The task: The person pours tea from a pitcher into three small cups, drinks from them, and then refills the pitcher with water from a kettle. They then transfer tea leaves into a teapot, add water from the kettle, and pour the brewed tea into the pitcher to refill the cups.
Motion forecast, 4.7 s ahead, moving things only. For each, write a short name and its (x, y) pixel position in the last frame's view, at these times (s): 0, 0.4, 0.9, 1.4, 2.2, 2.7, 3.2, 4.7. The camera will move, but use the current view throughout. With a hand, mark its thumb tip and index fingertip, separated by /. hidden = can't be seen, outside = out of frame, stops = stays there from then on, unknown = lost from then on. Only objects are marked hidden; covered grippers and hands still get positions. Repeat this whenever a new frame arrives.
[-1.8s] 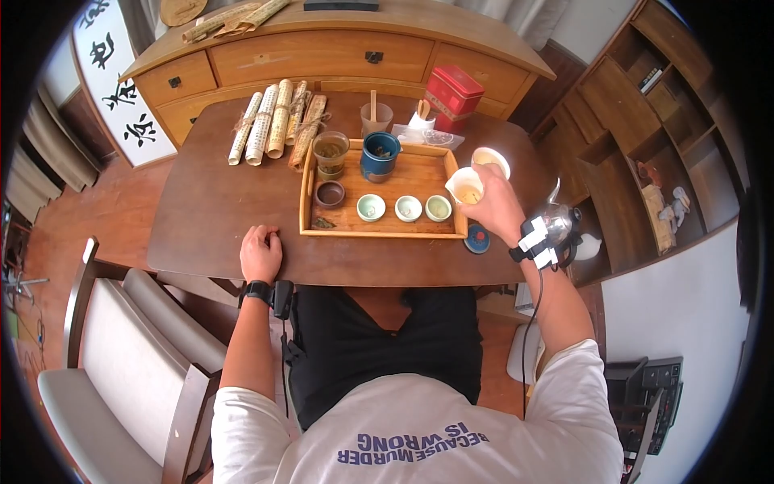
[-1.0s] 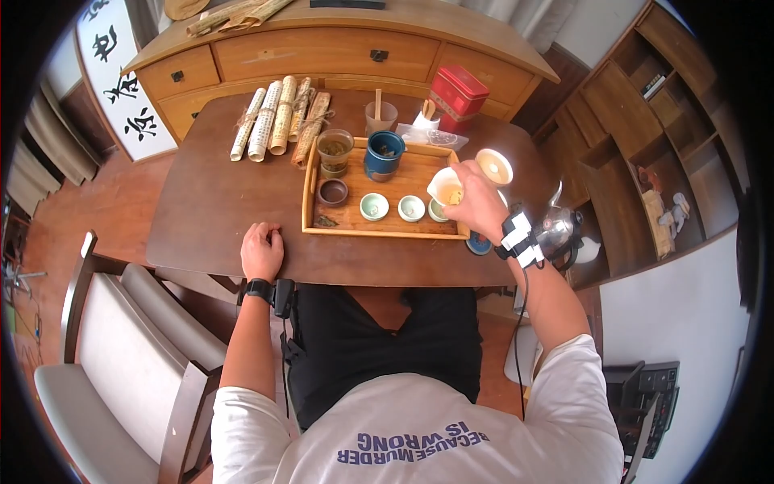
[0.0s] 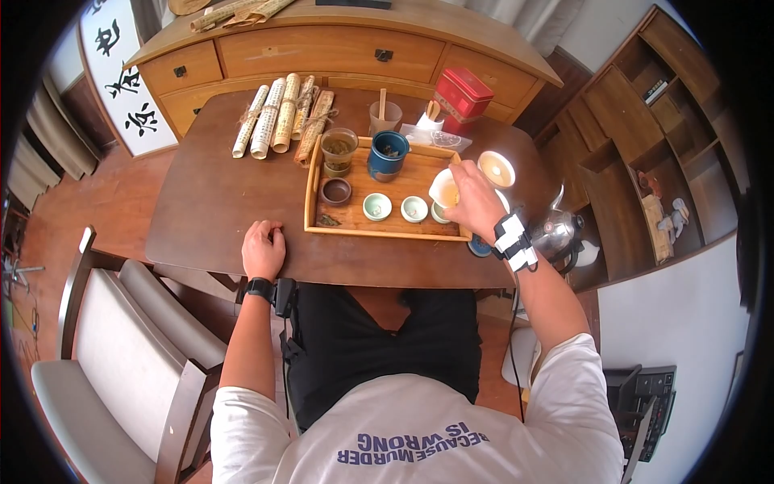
white ceramic tea pitcher: (445, 191) (445, 191) (445, 193) (446, 192) (445, 192) (446, 191) (473, 186) (532, 257)
right hand: (450, 206)/(453, 170) (450, 208)/(453, 172) (451, 211)/(453, 173) (452, 210)/(454, 174) (452, 210)/(453, 172) (451, 209)/(454, 168) (475, 193)/(485, 166) (520, 261)/(551, 245)

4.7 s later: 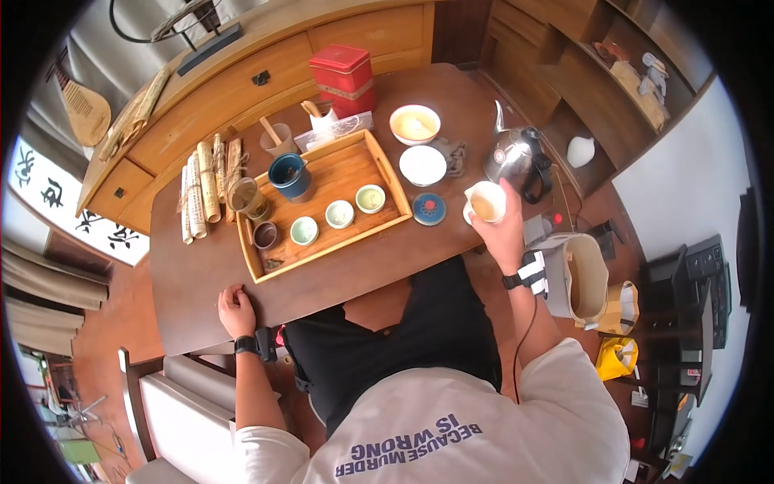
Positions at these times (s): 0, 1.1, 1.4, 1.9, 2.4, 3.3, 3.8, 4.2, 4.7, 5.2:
white ceramic tea pitcher: (485, 203) (483, 199) (478, 198) (376, 191) (354, 198) (353, 194) (316, 214) (313, 216) (312, 216) (321, 197)
right hand: (474, 214)/(502, 179) (466, 212)/(488, 190) (461, 212)/(481, 187) (372, 212)/(379, 172) (365, 212)/(356, 174) (356, 215)/(355, 175) (329, 229)/(313, 191) (330, 227)/(308, 192) (331, 225)/(306, 193) (327, 216)/(324, 179)

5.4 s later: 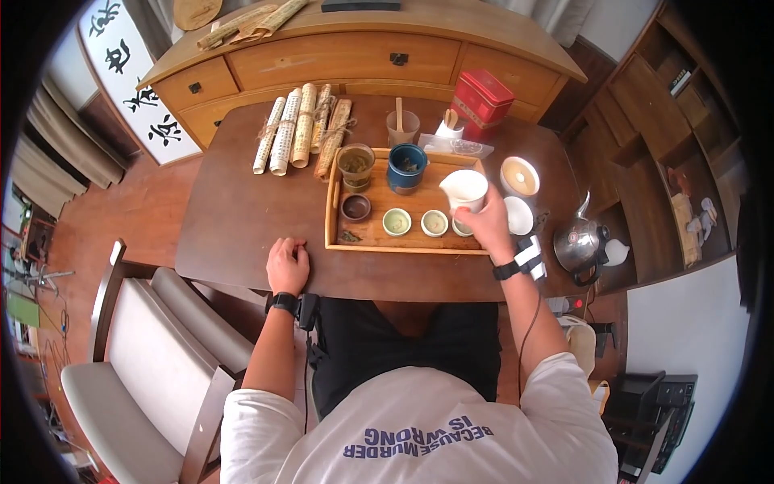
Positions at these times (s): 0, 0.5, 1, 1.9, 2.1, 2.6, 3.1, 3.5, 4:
right hand: (454, 209)/(467, 183) (456, 192)/(473, 173) (456, 194)/(478, 175) (544, 254)/(543, 255) (538, 258)/(536, 261) (526, 259)/(528, 260) stops

